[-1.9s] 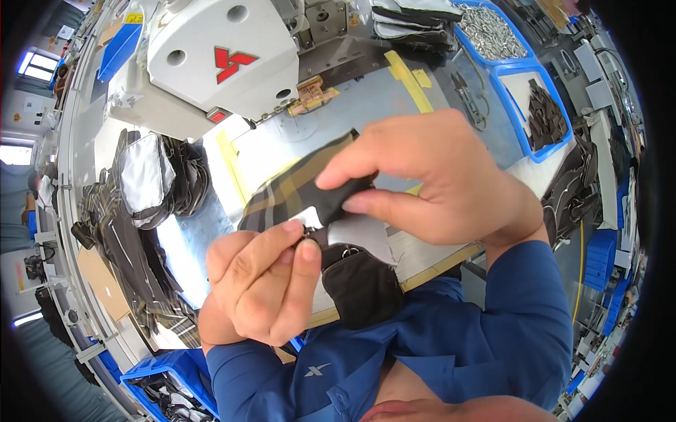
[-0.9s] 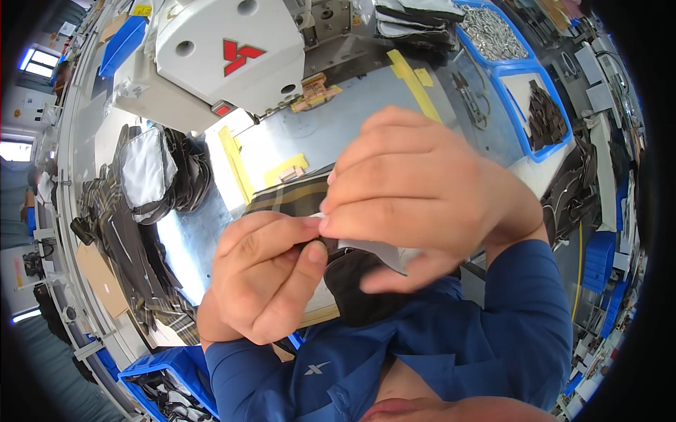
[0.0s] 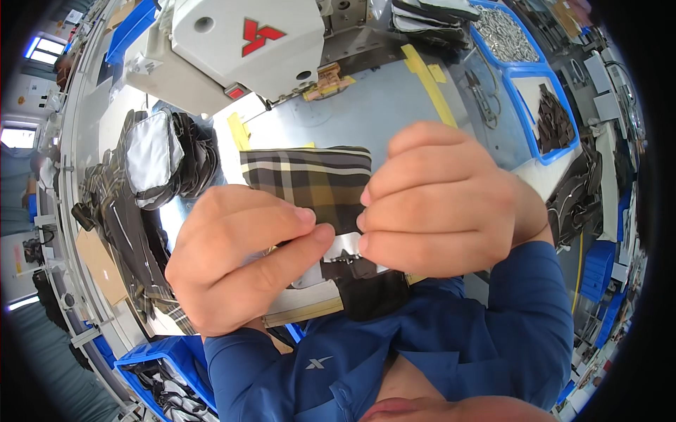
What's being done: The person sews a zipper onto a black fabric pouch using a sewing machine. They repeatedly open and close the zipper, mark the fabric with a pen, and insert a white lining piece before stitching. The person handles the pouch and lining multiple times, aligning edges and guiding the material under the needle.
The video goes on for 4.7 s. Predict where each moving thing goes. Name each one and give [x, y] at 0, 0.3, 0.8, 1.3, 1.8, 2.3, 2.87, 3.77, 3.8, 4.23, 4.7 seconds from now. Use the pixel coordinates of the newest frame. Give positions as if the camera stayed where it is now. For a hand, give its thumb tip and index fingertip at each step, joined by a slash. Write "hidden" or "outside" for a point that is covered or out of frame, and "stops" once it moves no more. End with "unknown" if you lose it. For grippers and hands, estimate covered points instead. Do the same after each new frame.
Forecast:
black zippered fabric panel with plaid lining: [340, 224] [341, 232] [353, 239] [362, 227] [363, 231] [362, 225] [364, 200] [370, 190] [369, 192] [368, 179] [370, 181]
left hand: [305, 263]/[311, 231] [317, 253]/[318, 238] [334, 250]/[341, 241] [350, 225]/[332, 177] [353, 213]/[341, 190] [347, 196]/[353, 177] [338, 109]/[334, 96] [361, 177]/[335, 113] stops
right hand: [375, 241]/[374, 236] [374, 247]/[374, 241] [382, 247]/[381, 240] [360, 197]/[364, 181] [365, 208]/[366, 193] [368, 197]/[373, 184] [349, 109]/[349, 109] [348, 108]/[361, 91] [349, 109]/[359, 87] [353, 159]/[348, 120] [357, 159]/[346, 119]

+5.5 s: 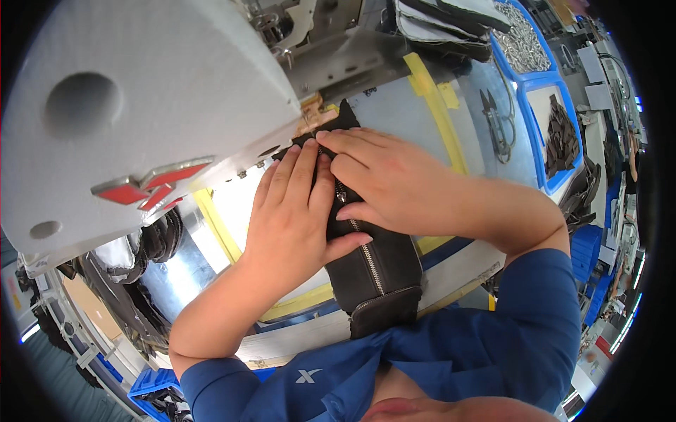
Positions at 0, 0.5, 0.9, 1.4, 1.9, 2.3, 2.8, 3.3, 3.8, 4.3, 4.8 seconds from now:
small dark fabric tab: hidden hidden hidden hidden [551, 100] [395, 146] [320, 153] [319, 153] stops
left hand: [357, 238]/[325, 159] [350, 238]/[323, 160] [344, 230]/[321, 155] [338, 219]/[316, 152] [347, 222]/[324, 154] [355, 231]/[342, 182] [358, 235]/[350, 187] [356, 234]/[349, 187] [356, 235]/[348, 187] [345, 222]/[318, 161] [345, 228]/[315, 162]
right hand: [348, 213]/[338, 168] [350, 214]/[341, 170] [525, 66]/[526, 70] [550, 107]/[557, 108] [552, 97]/[556, 95] [415, 129]/[404, 117] [353, 157]/[339, 146] [344, 161]/[329, 143] [347, 168]/[335, 152] [345, 166]/[340, 156] [353, 167]/[339, 151]

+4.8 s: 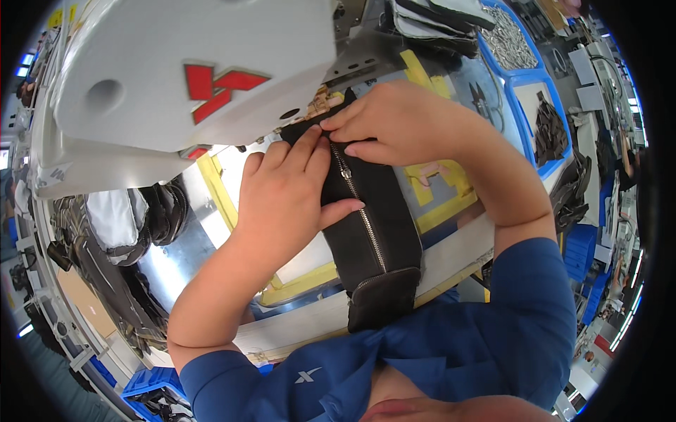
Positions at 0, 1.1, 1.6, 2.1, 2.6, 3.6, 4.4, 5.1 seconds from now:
black zippered fabric panel with plaid lining: [365, 211] [340, 215] [339, 217] [343, 217] [354, 211] [364, 209] stops
small dark fabric tab: [325, 130] [297, 136] [297, 139] [303, 132] [326, 128] [326, 128] [322, 129] hidden
silver metal D-ring: hidden hidden hidden hidden hidden [352, 111] [327, 137] hidden
left hand: [348, 208]/[321, 145] [333, 202]/[293, 151] [331, 203]/[294, 151] [326, 207]/[301, 142] [342, 201]/[319, 142] [344, 207]/[336, 159] [347, 209]/[329, 145] [351, 214]/[329, 142]
right hand: [357, 149]/[343, 136] [330, 147]/[318, 139] [333, 150]/[317, 140] [336, 157]/[326, 147] [490, 39]/[491, 36] [357, 131]/[363, 123] [346, 134]/[335, 129] [334, 120]/[336, 114]

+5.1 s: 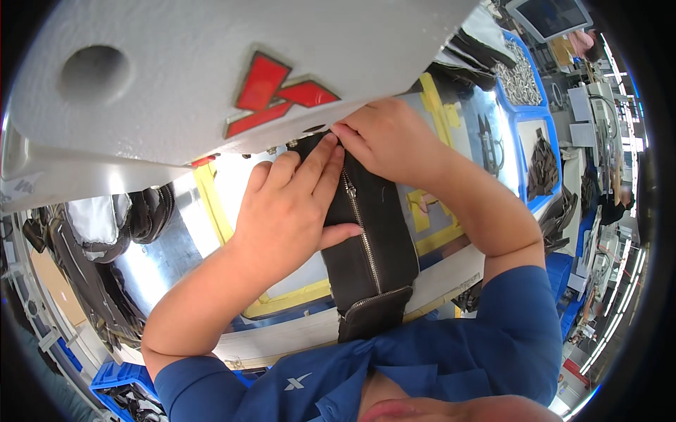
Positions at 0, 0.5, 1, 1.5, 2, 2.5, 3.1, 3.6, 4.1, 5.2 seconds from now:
black zippered fabric panel with plaid lining: [364, 227] [361, 224] [360, 223] [343, 231] [335, 235] [333, 234] [336, 236] stops
left hand: [346, 232]/[333, 156] [343, 226]/[331, 148] [336, 225]/[327, 154] [322, 215]/[304, 150] [314, 209]/[294, 150] [315, 211]/[294, 148] [330, 219]/[297, 145] [342, 238]/[292, 148] [336, 235]/[291, 142] [337, 234]/[293, 142]
right hand: [342, 133]/[344, 126] [354, 156]/[342, 137] [353, 156]/[342, 136] [336, 150]/[323, 137] [327, 149]/[316, 136] [324, 155]/[310, 133] [319, 200]/[317, 138] [321, 199]/[317, 138] [319, 193]/[316, 135] [325, 195]/[324, 162]

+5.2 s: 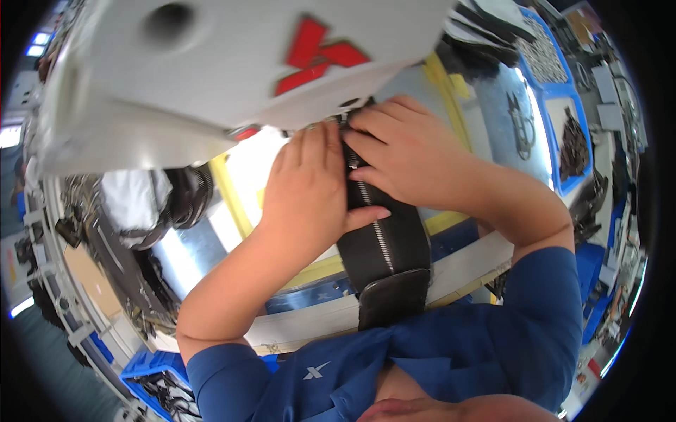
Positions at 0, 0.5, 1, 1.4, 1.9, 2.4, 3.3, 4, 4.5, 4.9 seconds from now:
black zippered fabric panel with plaid lining: [378, 215] [375, 214] [380, 221] [393, 265] stops
small zippered pocket piece with white lining: hidden [507, 0] outside [356, 205] [362, 203] [364, 218] [366, 216] [356, 202] [348, 175] [355, 194]
left hand: [375, 212]/[329, 123] [367, 213]/[323, 118] [383, 219]/[341, 132] [330, 177]/[323, 149] [322, 170]/[320, 158] [336, 190]/[329, 173] [323, 170]/[317, 170] [318, 159]/[304, 141] [299, 167]/[302, 157] [361, 226]/[354, 184]
right hand: [363, 173]/[361, 141] [429, 89]/[431, 78] [539, 39]/[536, 35] [393, 229]/[391, 211] [378, 160]/[370, 157] [377, 178]/[368, 172] [376, 166]/[375, 154] [377, 151]/[371, 145] [403, 185]/[391, 169] [395, 224]/[399, 210]

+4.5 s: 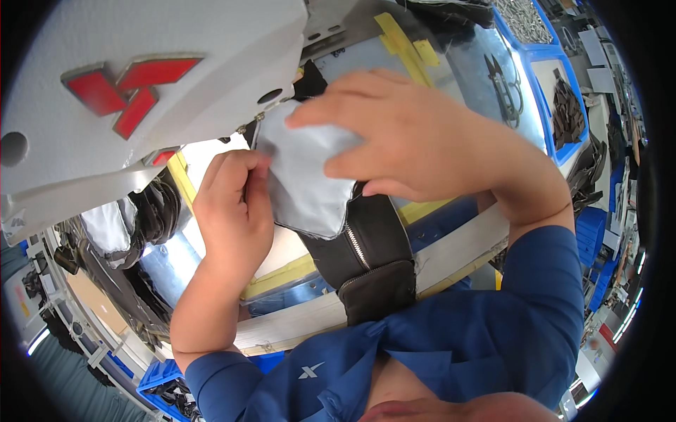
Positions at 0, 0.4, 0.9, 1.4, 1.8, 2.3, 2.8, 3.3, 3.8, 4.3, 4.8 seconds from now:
small zippered pocket piece with white lining: [306, 171] [315, 192] [319, 190] [316, 172] [313, 172] [309, 207] [321, 220] [320, 211] [335, 200] [350, 189] [354, 214]
left hand: [256, 169]/[258, 159] [325, 226]/[312, 181] [308, 215]/[308, 196] [294, 189]/[292, 183] [300, 183]/[298, 170] [291, 217]/[296, 201] [307, 228]/[304, 218] [320, 220]/[308, 211] [301, 207]/[302, 199] [299, 206]/[296, 201] [309, 230]/[301, 225]
right hand: [366, 176]/[349, 160] [362, 219]/[365, 203] [337, 190]/[348, 174] [347, 166]/[352, 153] [350, 169]/[355, 157] [356, 196]/[345, 192] [354, 203]/[349, 201] [350, 195]/[351, 191] [335, 212]/[340, 191] [499, 106]/[492, 93] [384, 189]/[377, 180]

